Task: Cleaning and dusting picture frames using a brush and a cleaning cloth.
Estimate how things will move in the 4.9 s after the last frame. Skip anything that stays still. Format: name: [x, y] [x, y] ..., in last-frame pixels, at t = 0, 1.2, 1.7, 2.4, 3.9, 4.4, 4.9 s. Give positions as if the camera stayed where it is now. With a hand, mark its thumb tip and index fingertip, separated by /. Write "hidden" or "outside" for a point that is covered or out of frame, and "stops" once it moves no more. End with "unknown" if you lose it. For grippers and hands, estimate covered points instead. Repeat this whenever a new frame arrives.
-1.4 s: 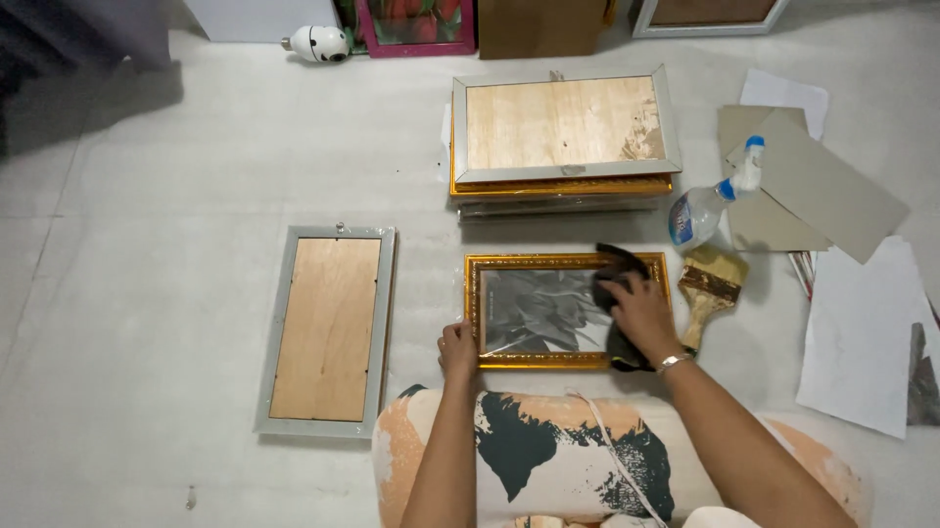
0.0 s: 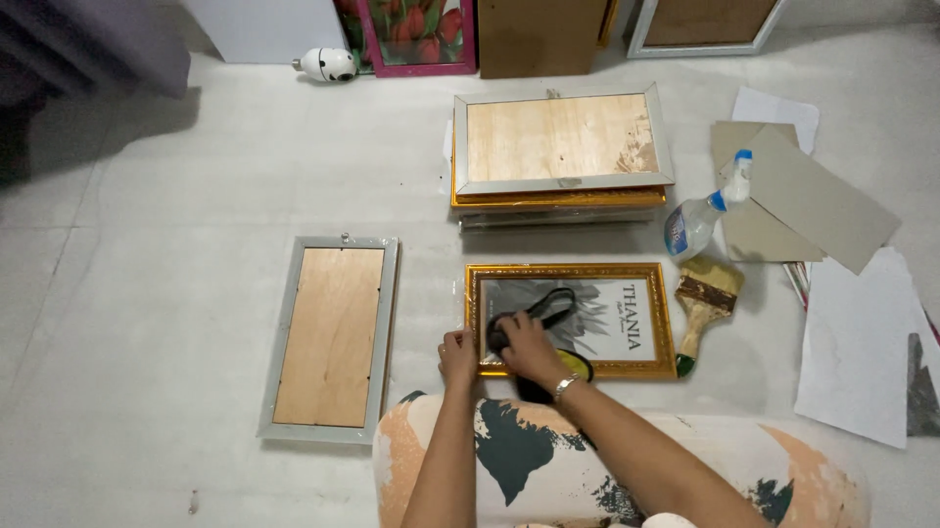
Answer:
black and yellow cleaning cloth: [535, 349] [518, 345] [652, 338] [580, 325] [597, 311] [524, 303] [637, 311]
right hand: [509, 350]/[502, 324] [507, 372]/[481, 352] [633, 338]/[622, 312] [573, 312]/[572, 291] [588, 292]/[598, 267] [499, 290]/[490, 267] [641, 291]/[655, 268]

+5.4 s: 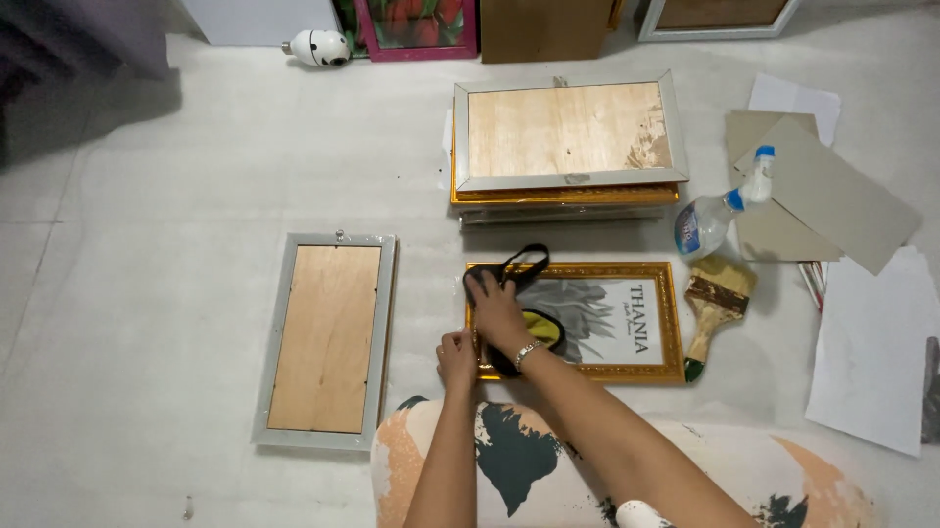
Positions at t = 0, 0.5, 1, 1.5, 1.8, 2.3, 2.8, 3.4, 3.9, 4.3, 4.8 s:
black and yellow cleaning cloth: [514, 312] [647, 328] [522, 341] [663, 346] [569, 348] [593, 353] [612, 360] [542, 369] [640, 358] [518, 360] [651, 341]
right hand: [482, 309]/[469, 277] [642, 320]/[635, 288] [495, 343]/[483, 312] [651, 335]/[643, 318] [540, 344]/[535, 321] [582, 356]/[558, 336] [587, 366]/[569, 347] [541, 379]/[514, 357] [624, 368]/[604, 345] [495, 365]/[477, 334] [646, 326]/[648, 302]

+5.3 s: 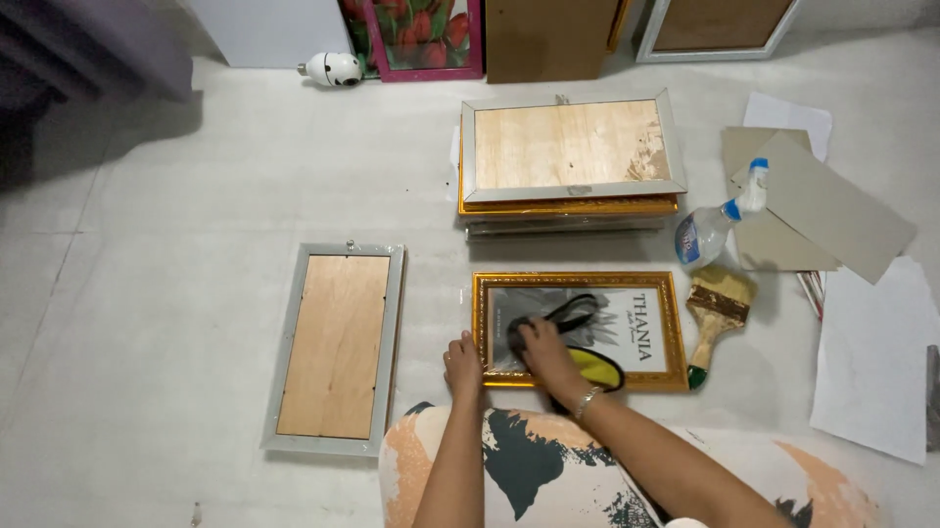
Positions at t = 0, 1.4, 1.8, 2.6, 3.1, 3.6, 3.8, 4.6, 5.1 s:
black and yellow cleaning cloth: [561, 352] [544, 326] [634, 319] [514, 320] [628, 328] [513, 338] [553, 359] [525, 357] [655, 368]
right hand: [526, 353]/[520, 326] [545, 301]/[538, 274] [647, 288]/[657, 266] [515, 293]/[501, 273] [645, 299]/[657, 280] [490, 328]/[488, 299] [553, 350]/[532, 326] [509, 360]/[495, 339] [637, 365]/[621, 345]

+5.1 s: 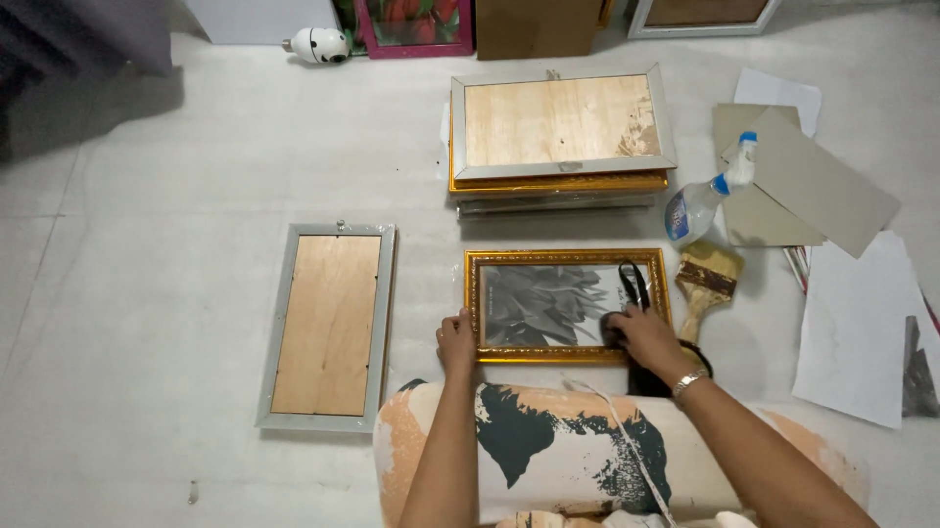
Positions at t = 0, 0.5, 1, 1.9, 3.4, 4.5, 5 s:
black and yellow cleaning cloth: [645, 346] [529, 341] [650, 342] [636, 326] [502, 311] [510, 305] [520, 292]
left hand: [465, 310]/[463, 320] [462, 307]/[461, 320] [462, 309]/[461, 320] [467, 326]/[458, 323] [453, 314]/[417, 303] stops
right hand: [628, 343]/[612, 325] [513, 345]/[492, 334] [631, 335]/[613, 328] [634, 306]/[631, 289] [486, 302]/[480, 279] [489, 300]/[481, 282] [506, 271]/[494, 265]

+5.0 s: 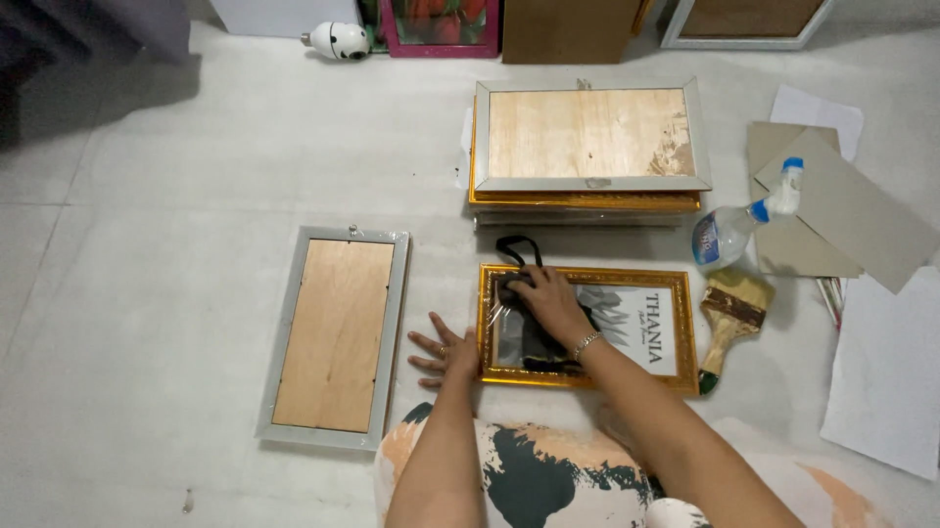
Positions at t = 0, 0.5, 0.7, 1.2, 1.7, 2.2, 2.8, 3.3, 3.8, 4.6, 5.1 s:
black and yellow cleaning cloth: [536, 314] [583, 372] [595, 320] [614, 361] [633, 376] [650, 326] [662, 318] [676, 382] [654, 364] [589, 373] [570, 344]
right hand: [523, 291]/[511, 284] [570, 357]/[553, 352] [588, 294]/[573, 285] [609, 348]/[589, 344] [631, 379]/[603, 368] [653, 313]/[635, 288] [666, 298]/[653, 281] [675, 359]/[669, 342] [635, 357]/[618, 343] [571, 371]/[549, 364] [550, 345]/[531, 328]

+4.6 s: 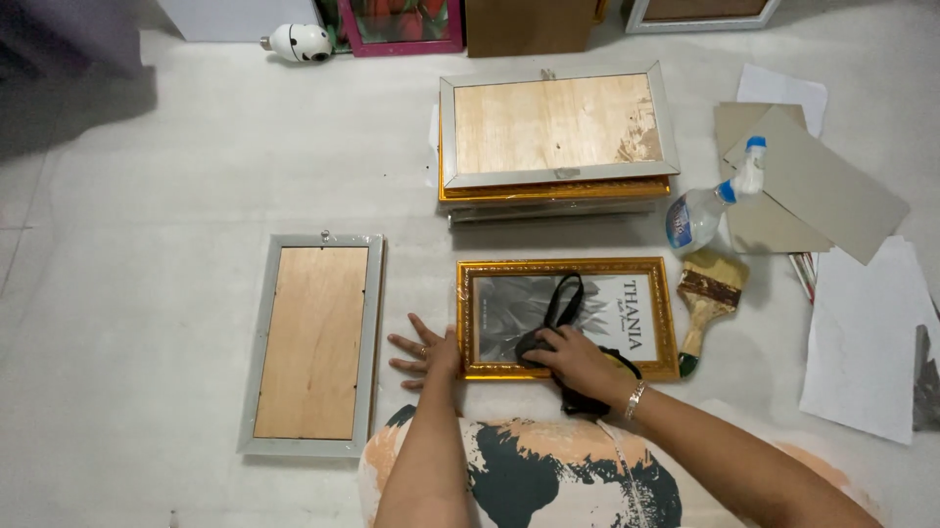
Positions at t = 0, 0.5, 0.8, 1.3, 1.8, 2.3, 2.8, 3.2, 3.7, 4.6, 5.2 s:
black and yellow cleaning cloth: [570, 364] [550, 336] [534, 341] [517, 364] [504, 305] [633, 324] [535, 328] [560, 349] [581, 347] [668, 359] [515, 360]
right hand: [552, 363]/[530, 358] [530, 338]/[511, 322] [519, 329]/[502, 325] [505, 371]/[476, 356] [484, 285]/[470, 271] [640, 302]/[639, 280] [511, 312]/[517, 285] [561, 333]/[552, 312] [569, 327]/[571, 307] [656, 342]/[650, 322] [490, 352]/[476, 329]

